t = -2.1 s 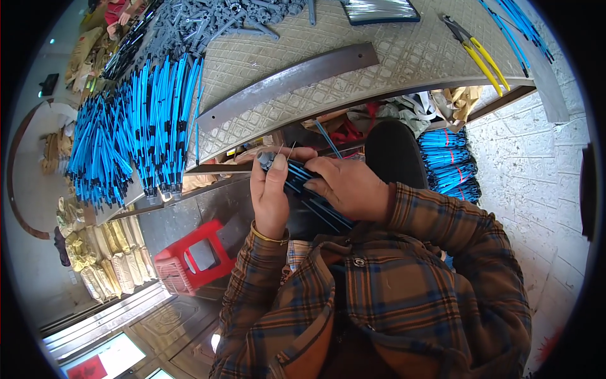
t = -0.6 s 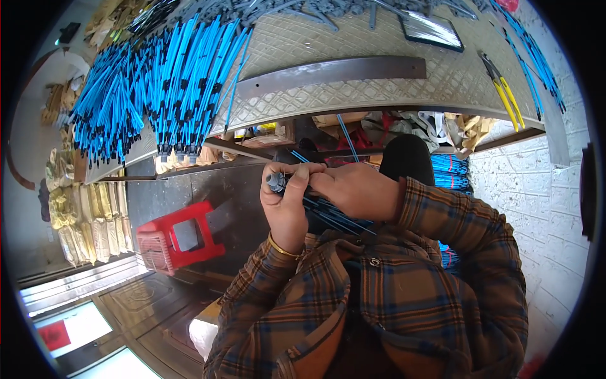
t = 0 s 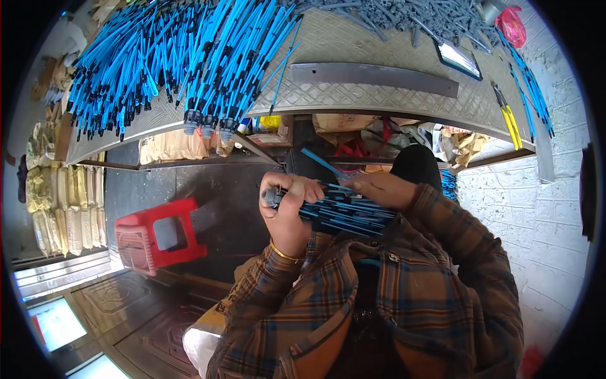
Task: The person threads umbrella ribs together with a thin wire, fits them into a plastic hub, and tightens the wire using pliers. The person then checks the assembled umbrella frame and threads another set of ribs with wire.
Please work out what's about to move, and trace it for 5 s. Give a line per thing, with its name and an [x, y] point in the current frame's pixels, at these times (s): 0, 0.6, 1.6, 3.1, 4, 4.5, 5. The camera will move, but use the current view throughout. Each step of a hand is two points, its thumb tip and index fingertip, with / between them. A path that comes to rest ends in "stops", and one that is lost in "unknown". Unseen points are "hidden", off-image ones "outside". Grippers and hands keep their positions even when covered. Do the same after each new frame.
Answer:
bundle of blue umbrella ribs: [336, 206] [367, 184] [401, 182] [398, 188] [398, 186] [399, 195] [393, 192]
yellow-handled pliers: [506, 112] [506, 112] [501, 108] [446, 154] [442, 162] [437, 219] [433, 214]
left hand: [298, 186]/[291, 187] [379, 178]/[366, 167] [406, 172]/[403, 168] [403, 186]/[402, 175] [406, 185]/[403, 172] [414, 219]/[413, 186] [409, 219]/[406, 187]
right hand: [355, 187]/[345, 183] [384, 180]/[376, 164] [497, 125]/[498, 126] [457, 155]/[450, 147] [462, 168]/[457, 159] [449, 221]/[428, 244] [448, 228]/[420, 231]

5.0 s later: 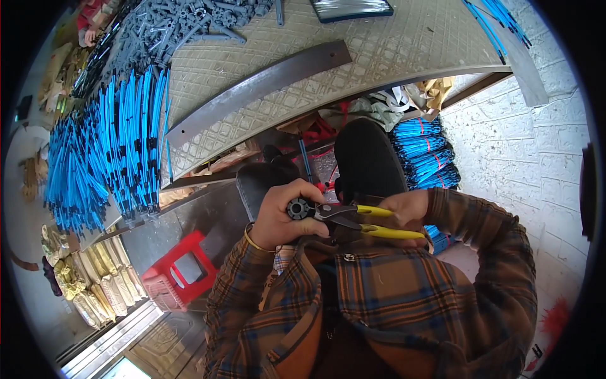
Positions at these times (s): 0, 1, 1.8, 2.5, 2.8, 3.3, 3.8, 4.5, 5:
bundle of blue umbrella ribs: [303, 210] [301, 204] [314, 207] [310, 213] [312, 205] [282, 219] [286, 219] [295, 215] [299, 217]
yellow-handled pliers: [362, 219] [351, 204] [368, 209] [366, 209] [360, 189] [326, 174] [305, 185] [336, 200] [337, 203]
left hand: [330, 235]/[320, 197] [324, 221]/[313, 184] [340, 230]/[340, 192] [334, 226]/[336, 202] [333, 208]/[331, 182] [262, 205]/[266, 152] [301, 218]/[290, 191] [303, 212]/[289, 186] [308, 213]/[294, 187]
right hand: [391, 228]/[369, 228] [384, 225]/[357, 196] [389, 206]/[385, 220] [385, 226]/[382, 227] [377, 211]/[385, 197] [323, 191]/[318, 177] [314, 205]/[306, 189] [358, 221]/[347, 211] [360, 223]/[351, 210]

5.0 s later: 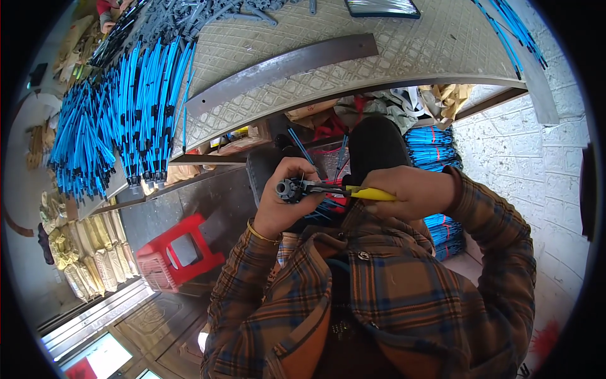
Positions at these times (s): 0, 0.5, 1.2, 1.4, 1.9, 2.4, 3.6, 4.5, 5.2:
bundle of blue umbrella ribs: [311, 201] [313, 201] [317, 196] [308, 203] [325, 202] [317, 187] [321, 195] stops
yellow-handled pliers: [350, 191] [360, 185] [359, 193] [343, 197] [366, 195] [373, 172] [372, 211] [378, 194] [373, 189]
left hand: [320, 199]/[310, 170] [324, 203]/[323, 175] [327, 195]/[323, 171] [316, 200]/[311, 182] [334, 204]/[332, 173] [340, 194]/[338, 165] [337, 216]/[341, 178] [345, 212]/[350, 175] [340, 201]/[342, 176]
right hand: [372, 213]/[363, 201] [373, 202]/[367, 193] [368, 211]/[366, 204] [347, 207]/[345, 200] [392, 219]/[366, 205] [402, 217]/[381, 188] [393, 218]/[369, 230] [396, 195]/[390, 212] [387, 201]/[378, 205]

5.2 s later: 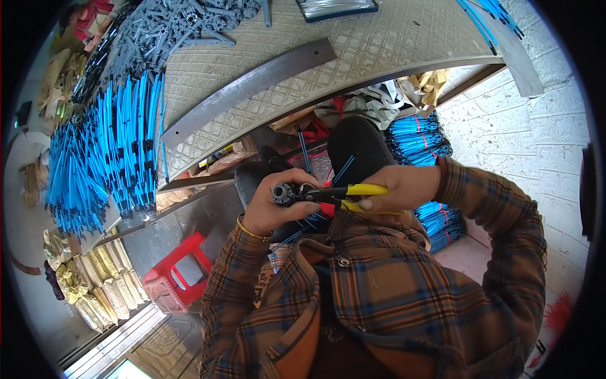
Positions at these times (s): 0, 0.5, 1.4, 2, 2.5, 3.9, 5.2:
bundle of blue umbrella ribs: [299, 208] [302, 214] [262, 206] [290, 228] [284, 258] [286, 220] [303, 235]
yellow-handled pliers: [347, 197] [343, 191] [417, 32] [428, 34] stops
left hand: [316, 213]/[316, 188] [311, 201]/[308, 189] [186, 192]/[190, 177] [223, 202]/[242, 190] [261, 260]/[277, 260] [268, 216]/[285, 214] [267, 211]/[270, 191]
right hand: [363, 208]/[357, 210] [352, 209]/[354, 200] [425, 74]/[417, 42] [311, 260]/[279, 233] [313, 272]/[270, 231] [298, 235]/[285, 223] [310, 240]/[298, 235]

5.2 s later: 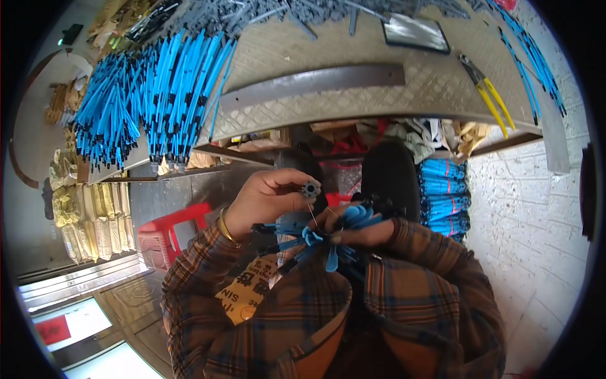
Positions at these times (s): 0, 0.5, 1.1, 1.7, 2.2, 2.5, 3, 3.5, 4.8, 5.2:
bundle of blue umbrella ribs: [327, 233] [314, 240] [314, 241] [319, 240] [327, 239] [326, 245] [321, 260] [283, 175] [301, 200] [311, 199]
grey plastic hub: [311, 189] [311, 224] [309, 233] [309, 234] [314, 232] [317, 241] [322, 262] [280, 173] [296, 199] [305, 199]
left hand: [304, 200]/[313, 183] [301, 229]/[315, 218] [298, 233]/[316, 224] [306, 248]/[318, 221] [317, 243]/[319, 224] [312, 257]/[317, 229] [316, 257]/[324, 219] [290, 192]/[267, 161] [314, 199]/[305, 188] [321, 205]/[313, 191]
right hand: [332, 240]/[321, 232] [321, 245]/[308, 230] [321, 246]/[310, 229] [322, 241]/[310, 224] [332, 231]/[322, 223] [330, 242]/[316, 233] [330, 260]/[315, 246] [290, 187]/[293, 162] [341, 211]/[319, 180] [330, 207]/[326, 196]

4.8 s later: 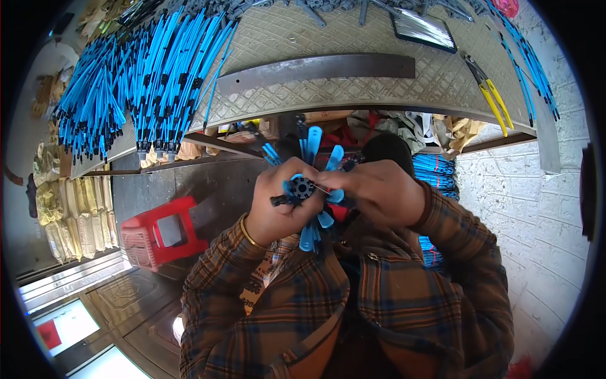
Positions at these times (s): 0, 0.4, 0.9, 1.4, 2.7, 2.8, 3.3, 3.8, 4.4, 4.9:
bundle of blue umbrella ribs: [308, 189] [317, 189] [306, 182] [321, 186] [311, 187] [312, 187] [314, 191] [318, 184] [320, 192] [323, 198]
yellow-handled pliers: [488, 89] [488, 89] [488, 89] [463, 173] [368, 195] [371, 206] [365, 220] [370, 209] [367, 220] [374, 210]
grey plastic hub: [301, 189] [311, 188] [301, 184] [314, 185] [305, 185] [307, 184] [311, 188] [312, 181] [318, 189] [319, 194]
left hand: [321, 188]/[311, 176] [328, 195]/[320, 180] [331, 189]/[325, 181] [337, 205]/[340, 184] [326, 210]/[334, 180] [326, 210]/[334, 181] [328, 213]/[337, 185] [327, 209]/[336, 182] [332, 216]/[345, 185] [335, 221]/[349, 189]
right hand: [351, 202]/[330, 168] [337, 198]/[332, 186] [457, 115]/[465, 105] [450, 175]/[448, 163] [389, 216]/[378, 182] [385, 227]/[373, 197] [397, 231]/[363, 231] [395, 235]/[361, 209] [383, 224]/[369, 237] [397, 213]/[392, 228]

